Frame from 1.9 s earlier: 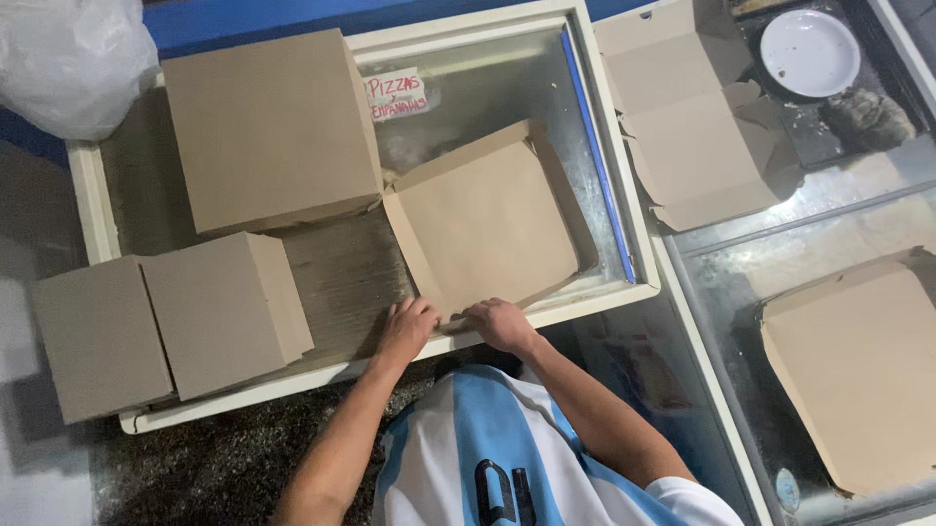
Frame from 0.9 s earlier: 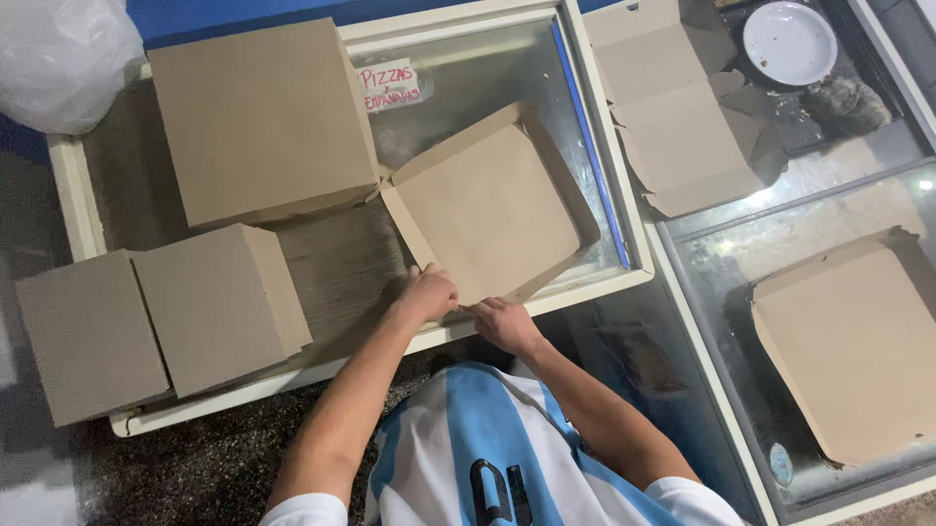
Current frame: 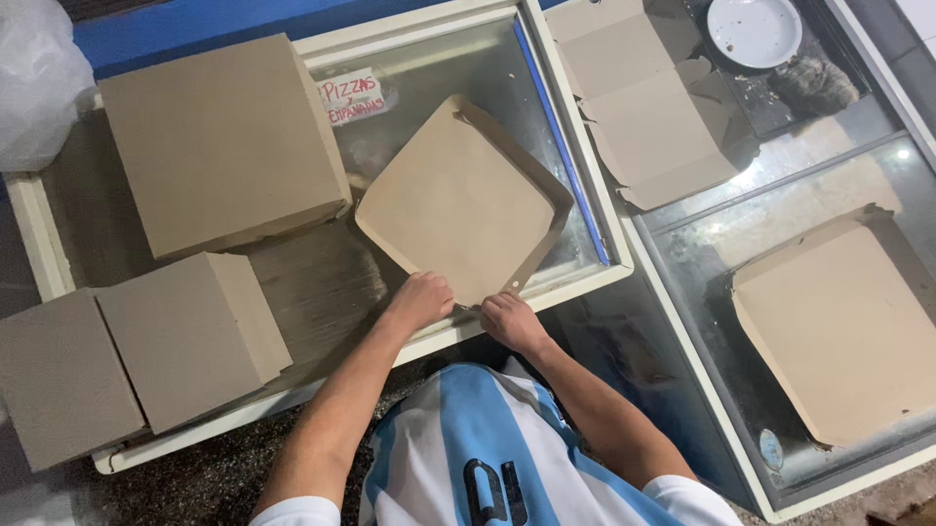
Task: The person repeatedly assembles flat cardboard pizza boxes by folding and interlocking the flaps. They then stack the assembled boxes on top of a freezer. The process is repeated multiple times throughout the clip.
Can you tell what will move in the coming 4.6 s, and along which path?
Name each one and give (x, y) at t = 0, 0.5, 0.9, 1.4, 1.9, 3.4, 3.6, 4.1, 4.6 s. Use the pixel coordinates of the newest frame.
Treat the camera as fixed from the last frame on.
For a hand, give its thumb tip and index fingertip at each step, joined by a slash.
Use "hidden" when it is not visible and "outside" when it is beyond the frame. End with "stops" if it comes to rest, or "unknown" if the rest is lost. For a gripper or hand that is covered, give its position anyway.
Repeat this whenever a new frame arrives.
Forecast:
brown cardboard pizza box tray: (462, 202) (462, 200) (458, 198) (457, 197) (454, 225) (461, 198) (462, 194) stops
left hand: (457, 298)/(444, 302) (458, 301)/(448, 308) (468, 295)/(459, 302) (442, 290)/(441, 286) (489, 304)/(485, 300) (492, 300)/(487, 305) (493, 285)/(485, 298) (502, 271)/(500, 284) (494, 284)/(488, 274)
right hand: (481, 313)/(487, 314) (483, 313)/(490, 315) (479, 311)/(484, 311) (509, 303)/(514, 296) (520, 298)/(514, 288) (514, 296)/(518, 291) (517, 292)/(523, 285) (513, 287)/(520, 283) (526, 277)/(530, 274)

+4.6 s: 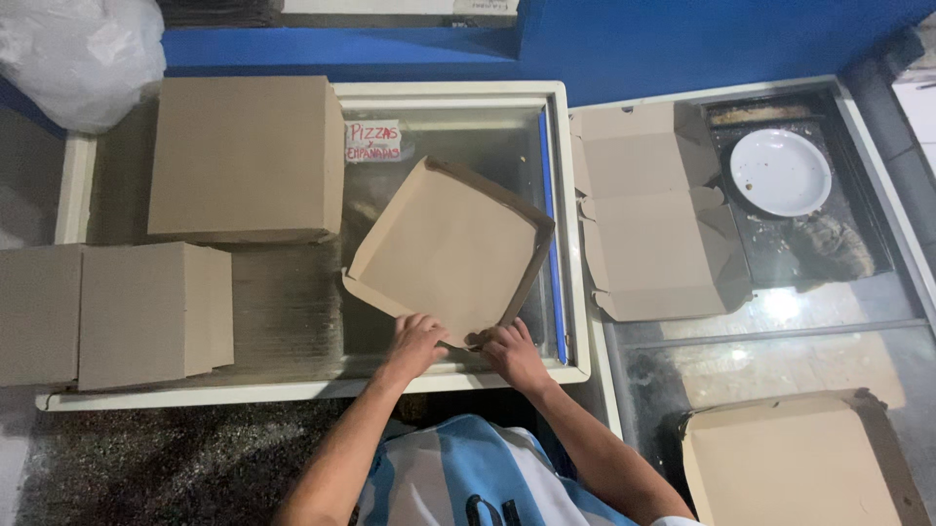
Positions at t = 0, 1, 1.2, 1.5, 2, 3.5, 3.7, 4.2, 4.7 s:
brown cardboard pizza box tray: (450, 251) (443, 266) (445, 259) (440, 254) (438, 253) (450, 260) (452, 266) (414, 231) (258, 153)
left hand: (447, 349)/(447, 338) (420, 365)/(417, 363) (445, 362)/(435, 360) (449, 359)/(443, 360) (453, 339)/(437, 353) (382, 306)/(354, 289) (381, 315)/(367, 305) (337, 300)/(321, 283) (180, 222)/(170, 214)
right hand: (485, 352)/(490, 350) (505, 322)/(502, 306) (465, 378)/(462, 351) (463, 367)/(461, 360) (465, 359)/(464, 357) (506, 334)/(525, 322) (511, 329)/(522, 314) (502, 308)/(513, 284) (345, 218)/(365, 206)

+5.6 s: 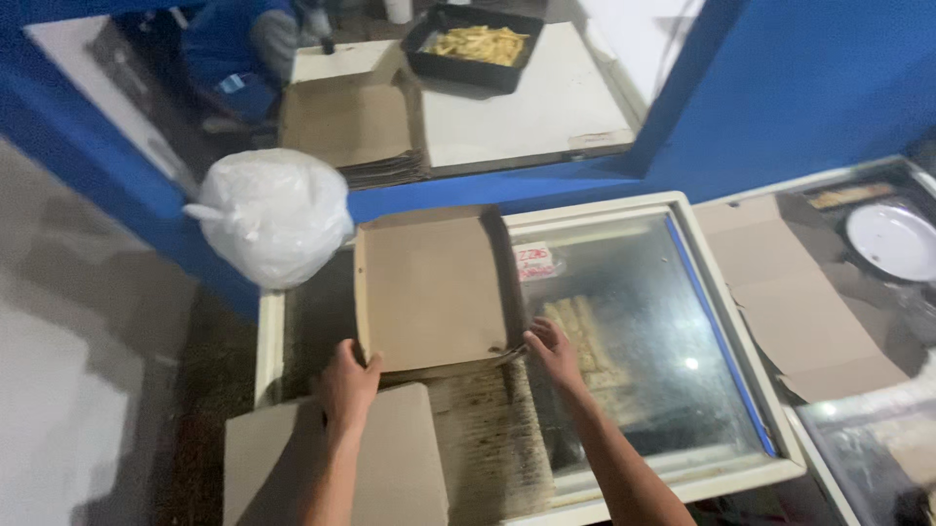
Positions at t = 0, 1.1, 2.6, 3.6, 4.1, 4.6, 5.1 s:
brown cardboard pizza box blank: outside outside outside (887, 418) (845, 356) (833, 329) (850, 299)
left hand: (375, 353)/(351, 343) outside outside/(929, 488) (858, 418)/(850, 404) (826, 375)/(815, 359) (811, 357)/(806, 340) (833, 346)/(824, 324)
right hand: (524, 330)/(532, 318) outside outside outside outside outside outside

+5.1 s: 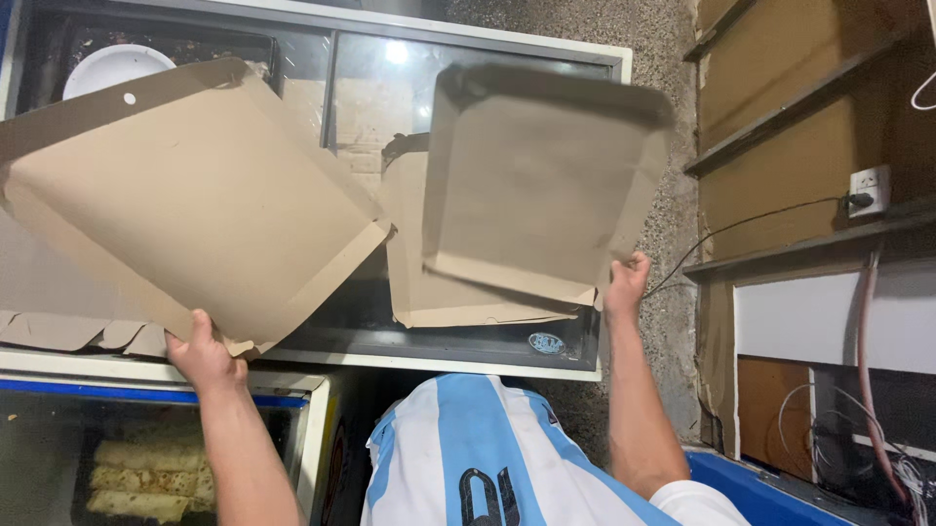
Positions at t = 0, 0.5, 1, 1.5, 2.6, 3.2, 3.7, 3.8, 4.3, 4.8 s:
brown cardboard pizza box blank: (190, 202) (280, 195) (327, 232) (305, 238) hidden hidden hidden hidden hidden hidden
brown cardboard pizza box blank: (544, 183) (582, 133) (346, 238) (325, 244) (220, 188) (329, 191) (315, 192) (332, 186) (465, 268) (462, 282)
brown cardboard pizza box blank: (475, 256) (475, 256) (475, 256) (486, 237) (683, 128) (776, 133) (801, 129) (816, 128) (802, 142) (664, 208)
left hand: (199, 305)/(170, 300) (248, 286)/(231, 276) (276, 296)/(256, 305) (262, 314)/(252, 310) (196, 320)/(176, 304) (295, 288)/(289, 278) (293, 307)/(286, 296) (312, 318)/(303, 300) (417, 318)/(400, 303) (425, 308)/(394, 295)
right hand: (615, 264)/(629, 254) (625, 239)/(639, 227) (463, 269)/(461, 250) (555, 262)/(584, 240) (706, 235)/(726, 235) (733, 258)/(749, 255) (756, 240)/(768, 237) (759, 236)/(770, 234) (755, 235)/(764, 237) (689, 246)/(692, 237)

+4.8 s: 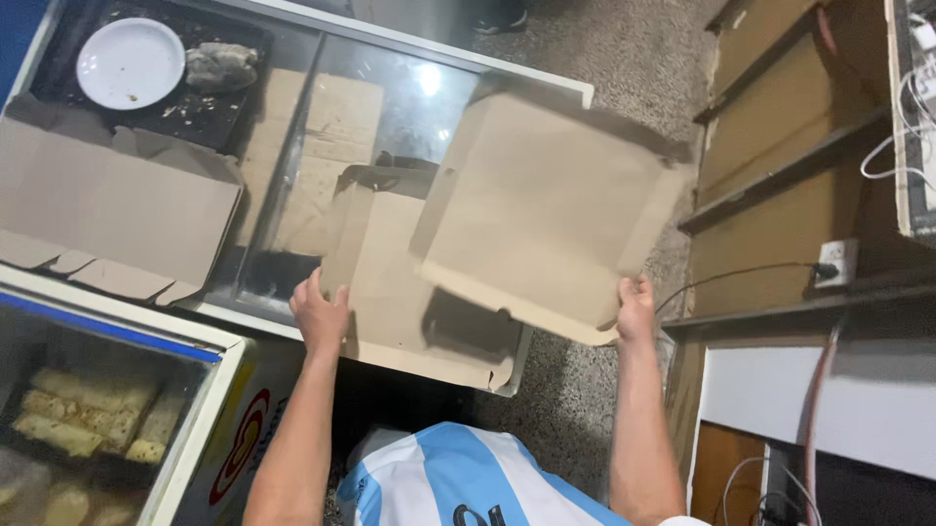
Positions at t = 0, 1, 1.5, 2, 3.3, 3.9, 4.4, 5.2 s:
brown cardboard pizza box blank: (417, 285) (416, 240) stops
brown cardboard pizza box blank: (548, 212) (99, 480) (26, 510) (22, 502) outside outside (0, 458) outside
left hand: (341, 286)/(317, 270) outside (202, 490)/(175, 476) (174, 450)/(185, 454) (161, 435)/(166, 450) (174, 428)/(177, 443) (179, 451)/(175, 458) (186, 468)/(189, 478)
right hand: (624, 277)/(631, 270) (235, 412)/(221, 393) (189, 435)/(149, 422) (155, 427)/(155, 430) (150, 429)/(152, 412) (154, 421)/(149, 413) (162, 441)/(165, 431) (136, 451)/(154, 439)

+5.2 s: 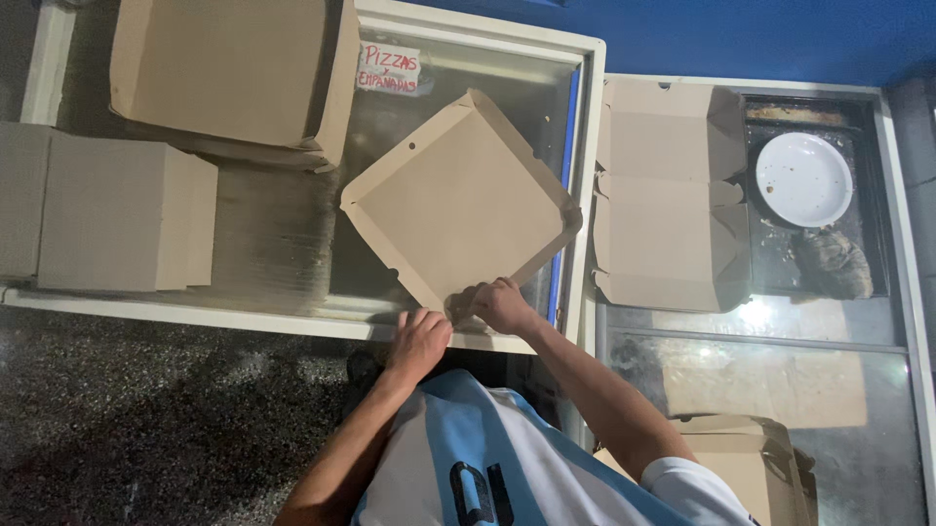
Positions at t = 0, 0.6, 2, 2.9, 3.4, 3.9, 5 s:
brown cardboard pizza box blank: (459, 205) (458, 205) (468, 225) (468, 240) (470, 236) (474, 232) (477, 230)
left hand: (451, 331)/(443, 335) (458, 317)/(451, 326) (397, 326)/(408, 308) (357, 305)/(367, 300) (371, 295)/(359, 293) (375, 300)/(374, 296) (386, 295)/(387, 294)
right hand: (472, 301)/(483, 311) (470, 316)/(472, 314) (490, 313)/(488, 304) (408, 316)/(410, 304) (409, 308)/(414, 302) (412, 302)/(414, 302) (412, 301)/(414, 300)

